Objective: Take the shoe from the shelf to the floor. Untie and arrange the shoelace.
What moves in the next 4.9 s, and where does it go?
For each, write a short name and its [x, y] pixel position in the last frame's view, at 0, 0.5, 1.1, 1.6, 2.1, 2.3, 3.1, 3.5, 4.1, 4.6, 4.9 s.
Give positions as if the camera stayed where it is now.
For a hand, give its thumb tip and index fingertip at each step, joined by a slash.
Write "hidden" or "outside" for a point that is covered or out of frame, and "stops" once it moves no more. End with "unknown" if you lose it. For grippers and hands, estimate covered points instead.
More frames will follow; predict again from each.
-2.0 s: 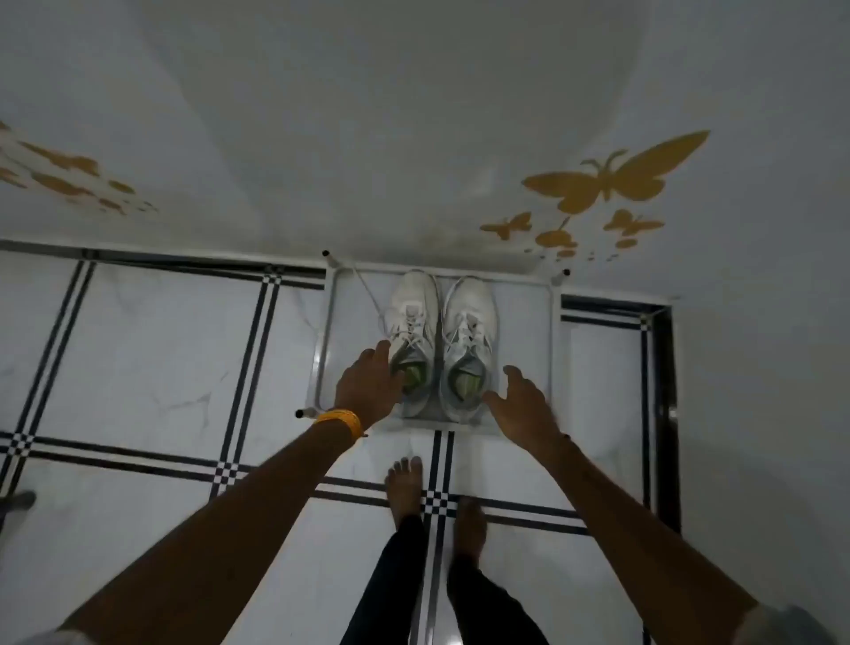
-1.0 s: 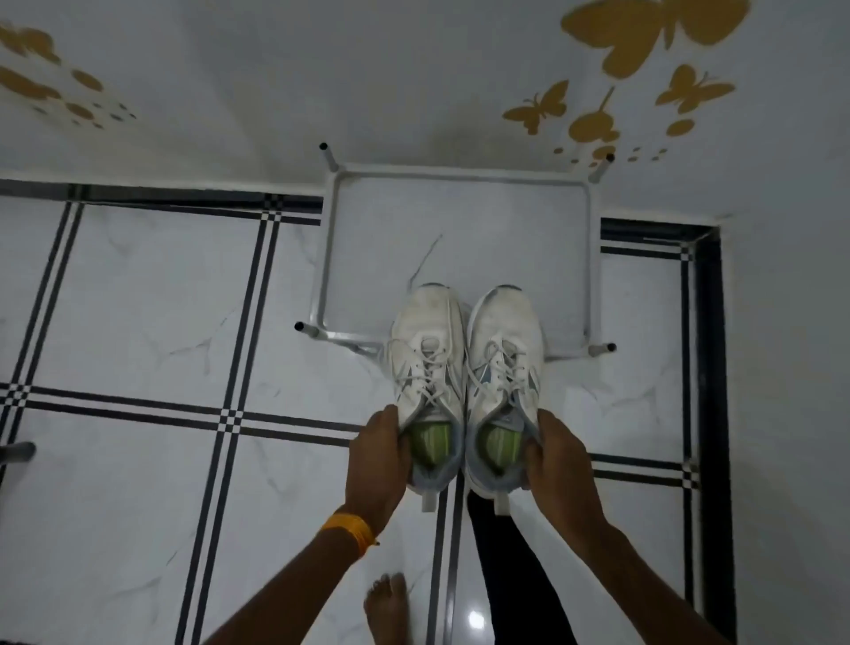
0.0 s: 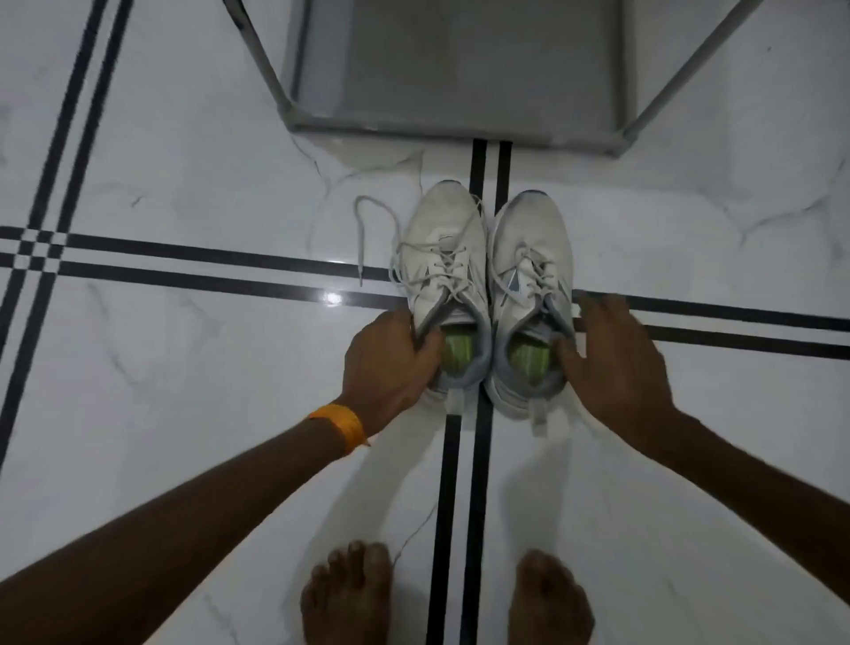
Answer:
white sneaker with green insole: [446, 293] [450, 317] [449, 323] [445, 344] [448, 342] [448, 339] [444, 341] [447, 316] [449, 325] [450, 328] [449, 342]
white sneaker with green insole: [531, 301] [533, 326] stops
left hand: [432, 323]/[419, 336] [433, 274]/[444, 274] [409, 269]/[419, 277] [486, 213]/[491, 246] [500, 243]/[488, 217] [498, 235]/[502, 196] [464, 207]/[461, 220] [355, 279]/[352, 256] [415, 304]/[420, 293] [411, 309]/[408, 310] [429, 256]/[442, 281]
right hand: [563, 329]/[574, 307] [471, 291]/[468, 302] [497, 291]/[490, 289] [467, 255]/[456, 287] [499, 183]/[477, 205] [486, 196]/[478, 213] [520, 226]/[525, 238] [575, 316]/[585, 305] [500, 310]/[493, 309] [502, 326]/[506, 335] [489, 266]/[471, 273]

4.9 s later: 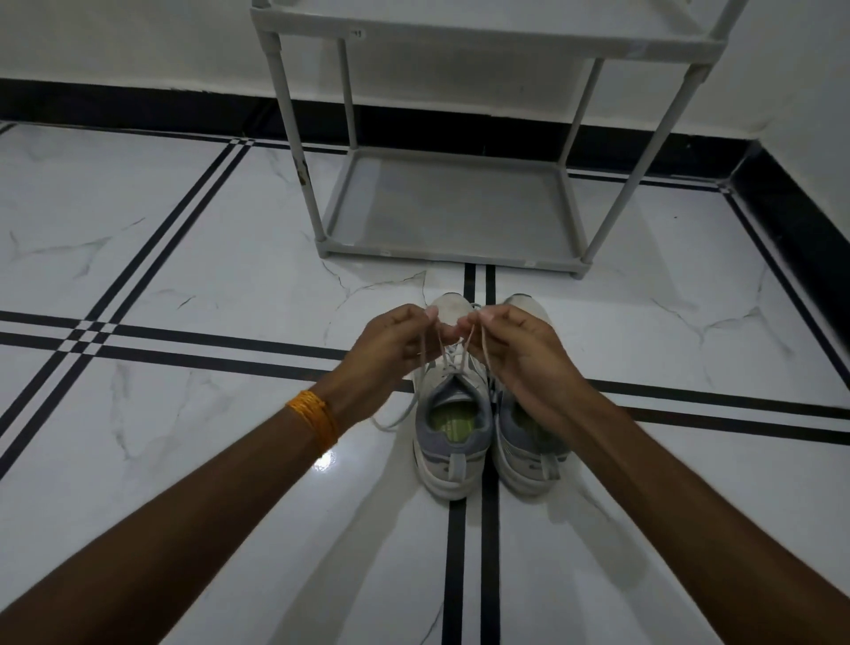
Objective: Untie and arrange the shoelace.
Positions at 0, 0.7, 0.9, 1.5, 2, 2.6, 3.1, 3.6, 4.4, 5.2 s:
white sneaker with green insole: [530, 392] [530, 392] [530, 392] [530, 392] [530, 392] [530, 392] [530, 392] [530, 392] [549, 401] [549, 392]
left hand: [435, 310]/[446, 333] [464, 330]/[449, 312] [462, 331]/[464, 338] [464, 337]/[459, 334] [457, 329]/[460, 342] [455, 321]/[456, 351] [402, 317]/[393, 345] [405, 310]/[401, 339] [432, 349]/[439, 312] [431, 349]/[407, 376]
right hand: [485, 317]/[470, 321] [467, 340]/[448, 320] [468, 339]/[448, 318] [468, 349]/[461, 340] [468, 336]/[467, 357] [456, 350]/[469, 337] [531, 393]/[518, 390] [518, 332]/[516, 354] [504, 342]/[519, 324] [480, 399]/[476, 379]

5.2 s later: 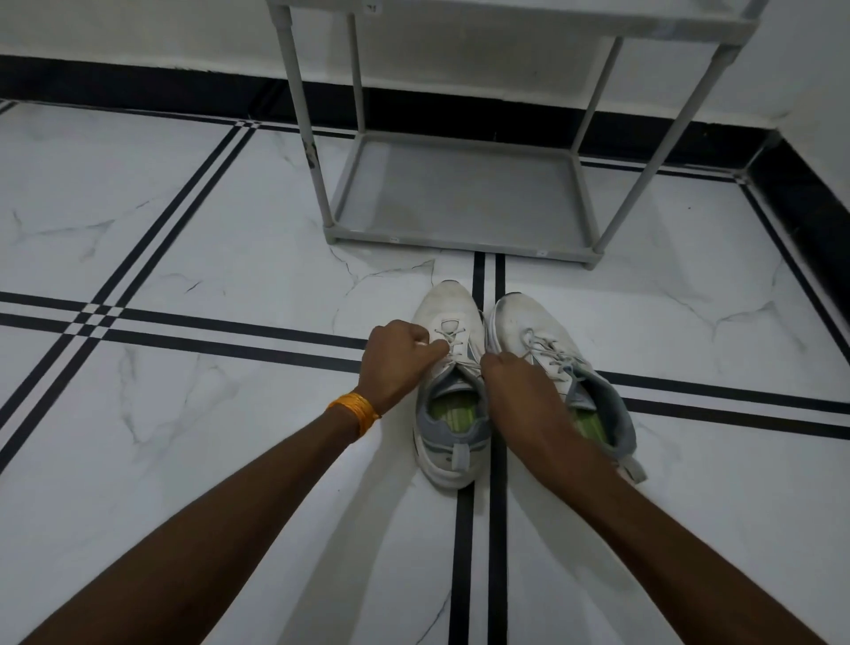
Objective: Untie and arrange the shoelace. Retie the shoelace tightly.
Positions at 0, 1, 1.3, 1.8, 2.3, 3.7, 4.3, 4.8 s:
white sneaker with green insole: [452, 382] [433, 383] stops
white sneaker with green insole: [560, 383] [530, 389] [529, 390] [530, 392] [537, 395] stops
left hand: [441, 338]/[416, 365] [477, 388]/[466, 375] [514, 355]/[489, 380] [523, 275]/[541, 291] [524, 253]/[541, 271] [575, 240]/[572, 263] [573, 305]/[576, 270] [574, 275]/[572, 301]
right hand: [490, 389]/[486, 369] [571, 391]/[560, 375] [544, 372]/[543, 368] [573, 323]/[558, 323] [564, 316]/[556, 312] [560, 276]/[550, 297] [574, 276]/[589, 258] [589, 256]/[591, 276]

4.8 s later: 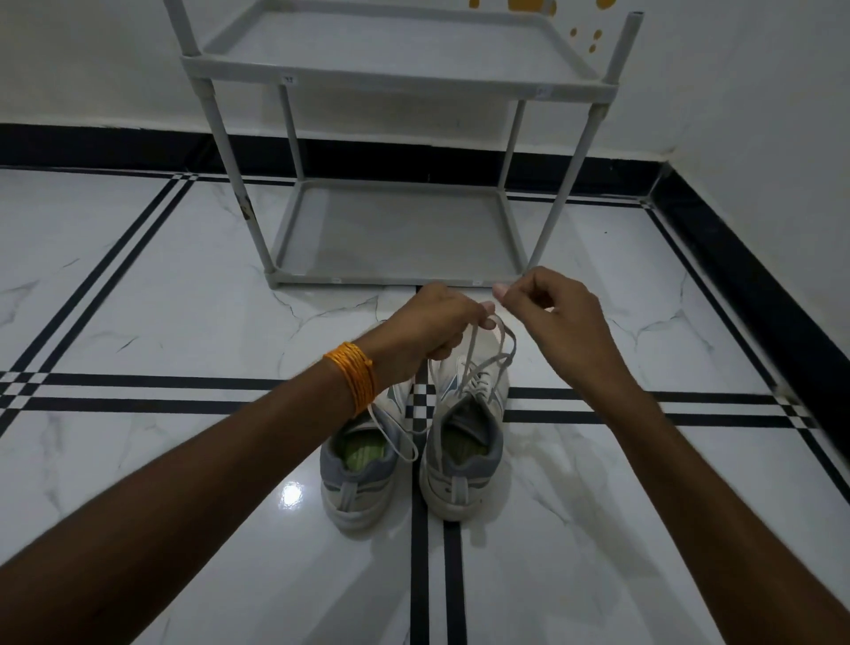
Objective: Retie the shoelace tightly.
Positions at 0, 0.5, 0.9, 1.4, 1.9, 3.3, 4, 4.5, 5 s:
left hand: [491, 305]/[493, 328] [479, 301]/[478, 324] [370, 337]/[380, 329] [450, 391]/[441, 394] [457, 384]/[443, 408] [459, 347]/[469, 365] [477, 358]/[478, 356] [476, 371]/[473, 375] [480, 374]/[465, 374]
right hand: [499, 287]/[505, 304] [554, 269]/[550, 306] [599, 371]/[609, 395] [483, 411]/[487, 412] [498, 385]/[493, 399] [490, 363]/[479, 366] [483, 368]/[479, 348] [470, 384]/[460, 362] [481, 376]/[472, 377]

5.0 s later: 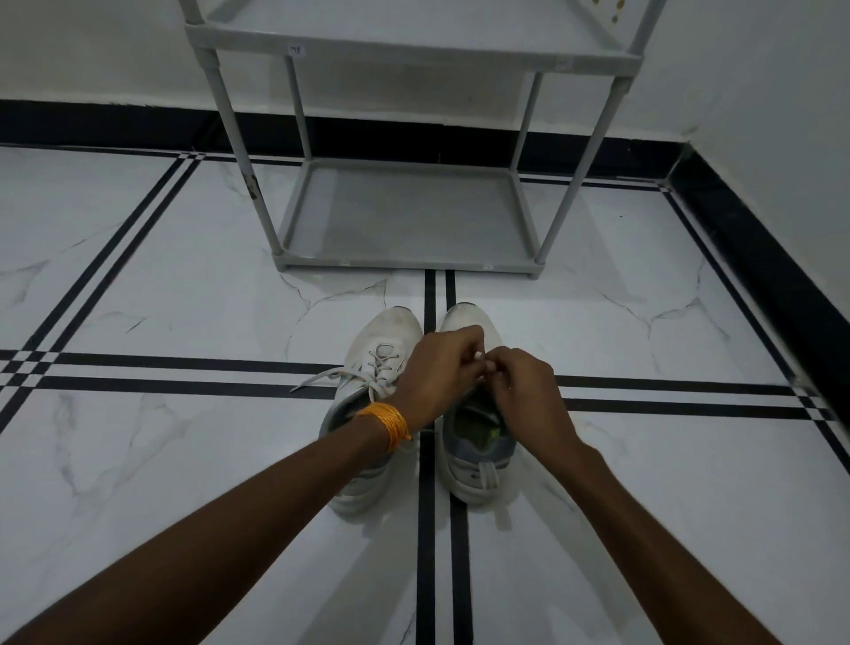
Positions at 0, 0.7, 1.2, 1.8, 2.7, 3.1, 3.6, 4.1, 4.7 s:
left hand: [490, 359]/[475, 360] [492, 346]/[475, 357] [492, 346]/[483, 366] [457, 350]/[436, 358] [414, 340]/[413, 339] [411, 343]/[412, 336] [467, 380]/[469, 374] [464, 347]/[452, 353] [455, 363]/[448, 347]
right hand: [491, 362]/[481, 363] [492, 361]/[496, 359] [482, 356]/[494, 363] [537, 387]/[546, 402] [539, 416]/[547, 431] [538, 420]/[544, 433] [486, 402]/[489, 383] [498, 394]/[503, 396] [502, 405]/[494, 393]

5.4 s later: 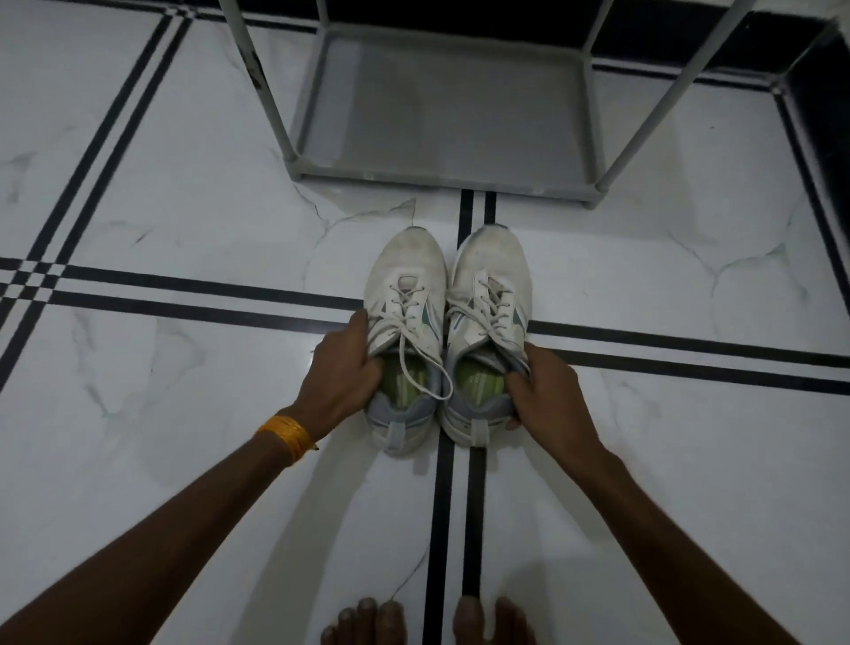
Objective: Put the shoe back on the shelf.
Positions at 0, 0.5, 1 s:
white sneaker with green insole: [404, 335] [441, 55] hidden
white sneaker with green insole: [486, 332] [633, 115] outside
left hand: [380, 351]/[380, 322] [395, 89]/[371, 32] unknown
right hand: [510, 369]/[505, 366] [739, 210]/[686, 172] unknown

